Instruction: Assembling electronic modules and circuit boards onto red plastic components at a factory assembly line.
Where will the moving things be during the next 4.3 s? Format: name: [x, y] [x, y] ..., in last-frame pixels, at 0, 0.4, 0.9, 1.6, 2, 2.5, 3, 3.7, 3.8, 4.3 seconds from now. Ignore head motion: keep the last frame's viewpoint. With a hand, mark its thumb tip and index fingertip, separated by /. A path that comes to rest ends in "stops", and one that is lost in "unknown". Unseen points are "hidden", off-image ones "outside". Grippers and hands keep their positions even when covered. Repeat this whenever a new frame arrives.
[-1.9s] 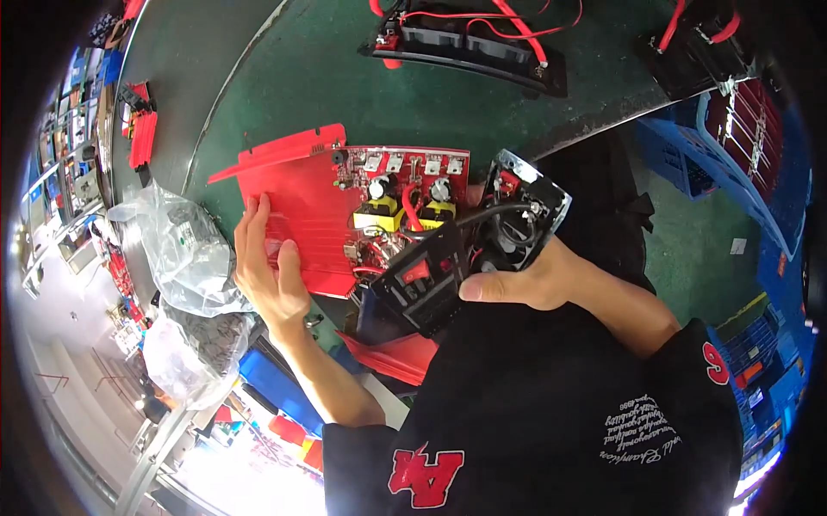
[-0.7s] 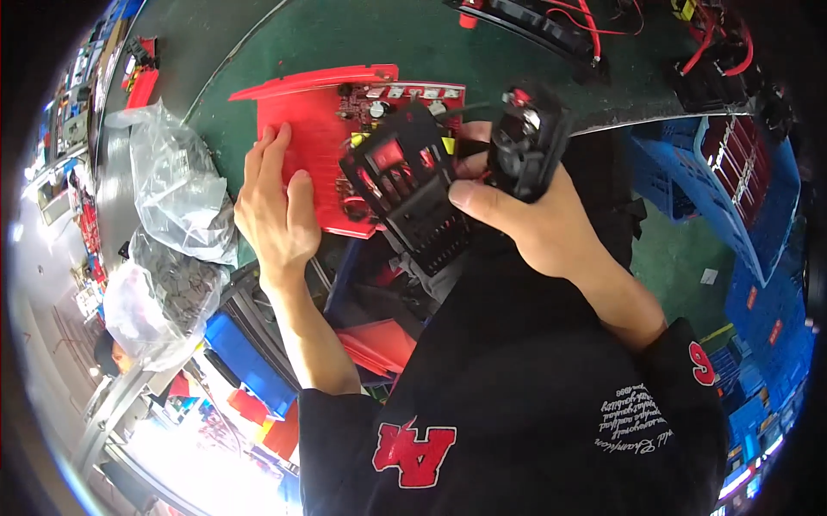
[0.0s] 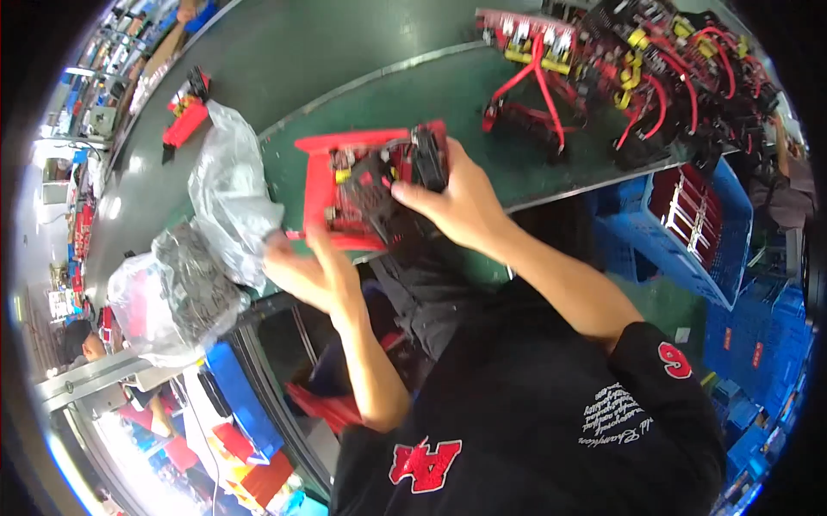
red ribbed casing shell: [339, 187] [339, 173] [343, 114] outside stops
red circuit board with wired black end panels: [375, 183] [367, 164] [356, 98] outside stops
red ribbed casing shell: hidden hidden hidden hidden hidden [724, 258] [642, 226] [541, 233] [528, 234] [496, 212]
left hand: [312, 224]/[288, 234] [340, 206]/[364, 213] [348, 87]/[371, 97] [308, 76]/[309, 77] [337, 285]/[331, 277] [639, 263]/[632, 292] [615, 287]/[606, 247] [473, 165]/[445, 131] [477, 171]/[458, 143] [331, 154]/[332, 134]
right hand: [405, 187]/[431, 139] [389, 180]/[425, 138] [514, 208]/[536, 172] [678, 228]/[676, 231] [674, 214]/[672, 216] [728, 306]/[730, 294] [640, 290]/[674, 256] [598, 210]/[567, 190] [583, 215]/[549, 198] [547, 195]/[517, 186]

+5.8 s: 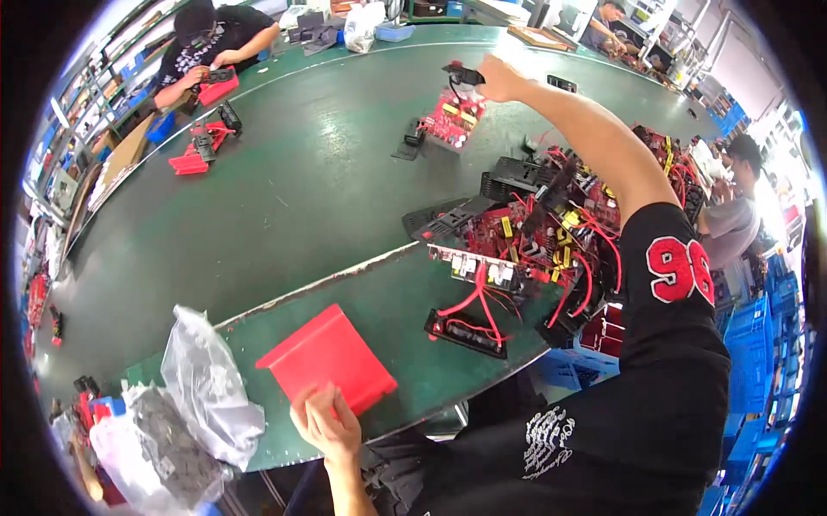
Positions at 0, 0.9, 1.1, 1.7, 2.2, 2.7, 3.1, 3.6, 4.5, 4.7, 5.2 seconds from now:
red ribbed casing shell: [328, 362] [322, 364] [322, 364] [322, 364] [322, 364] [322, 364] [327, 389] [334, 390] [337, 386] stops
red circuit board with wired end panels: [452, 120] [442, 392] [437, 421] [444, 403] [447, 412] [479, 399] [495, 429] [498, 424] [496, 424] [491, 425] [486, 419]
left hand: [333, 391]/[332, 393] [392, 437]/[411, 424] [422, 441]/[403, 428] [425, 400]/[407, 378] [430, 410]/[394, 400] [353, 392]/[344, 390] [305, 419]/[279, 410] [329, 354]/[316, 343] [310, 350]/[301, 330] [301, 350]/[291, 328] [308, 418]/[282, 438]
right hand: [483, 88]/[485, 83] [519, 329]/[523, 282] [478, 380]/[487, 359] [455, 431]/[455, 397] [465, 450]/[454, 393] [545, 387]/[520, 374] [578, 428]/[538, 398] [575, 425]/[539, 396] [543, 395]/[529, 403] [556, 399]/[527, 404] [565, 419]/[528, 402]

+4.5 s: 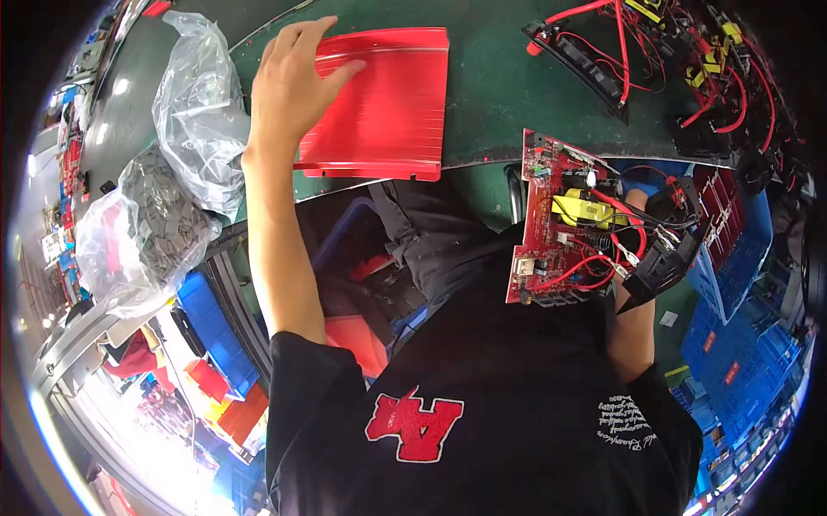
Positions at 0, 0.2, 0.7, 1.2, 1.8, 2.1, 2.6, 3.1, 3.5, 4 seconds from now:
red ribbed casing shell: [377, 106] [381, 102] [372, 98] [361, 110] [362, 121] [379, 143] [393, 129] [385, 125] [386, 130] [383, 134]
red circuit board with wired end panels: [569, 222] [563, 219] [565, 205] [560, 199] [553, 186] [535, 181] [520, 180] [506, 169] stops
left hand: [346, 43]/[338, 18] [335, 48]/[329, 24] [319, 132]/[282, 166] [319, 59]/[309, 42] [294, 160]/[281, 183] [295, 152]/[292, 155] [370, 135]/[365, 90] [357, 135]/[369, 88] stops
right hand: [637, 216]/[619, 216] [654, 230]/[618, 214] [662, 263]/[623, 211] [655, 251]/[624, 197] [617, 225]/[587, 186] [597, 203]/[572, 170] [570, 286]/[568, 206] [534, 275]/[546, 192] stops

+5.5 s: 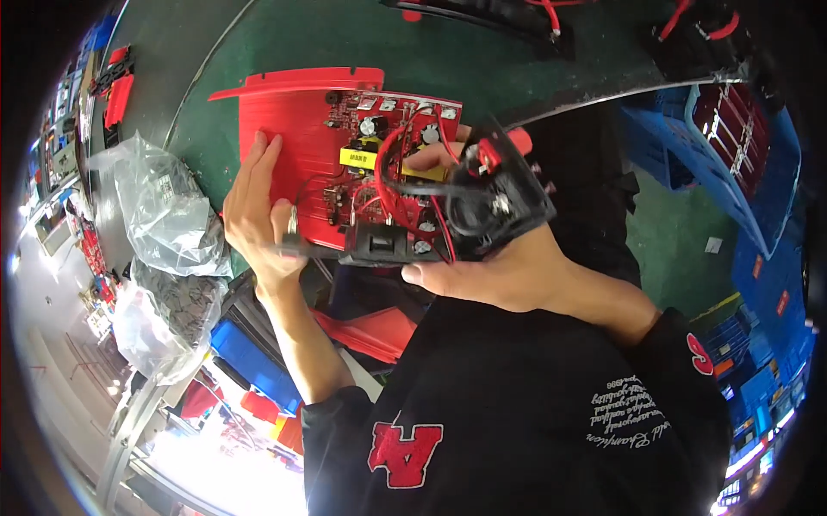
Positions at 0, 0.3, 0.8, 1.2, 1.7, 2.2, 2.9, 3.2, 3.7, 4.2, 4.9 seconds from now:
red ribbed casing shell: [300, 152] [237, 143] [192, 272] [218, 228] [210, 33] outside hidden hidden hidden hidden hidden
red circuit board with wired end panels: [385, 165] [178, 259] [149, 339] [177, 232] [175, 28] hidden hidden hidden hidden hidden hidden
red circuit board with wired end panels: hidden hidden hidden hidden hidden hidden hidden [250, 243] [288, 176] [317, 149] [318, 165]
left hand: [290, 191]/[276, 138] [297, 181]/[280, 144] [290, 164]/[235, 146] [269, 189]/[306, 175] [243, 69]/[267, 73] outside [217, 15]/outside [212, 238]/[224, 167] [231, 202]/[238, 166] [269, 108]/[274, 98] [307, 155]/[276, 109]
right hand: [424, 281]/[436, 143] [340, 210]/[337, 152] [291, 169]/[312, 133] [284, 157]/[306, 60] unknown

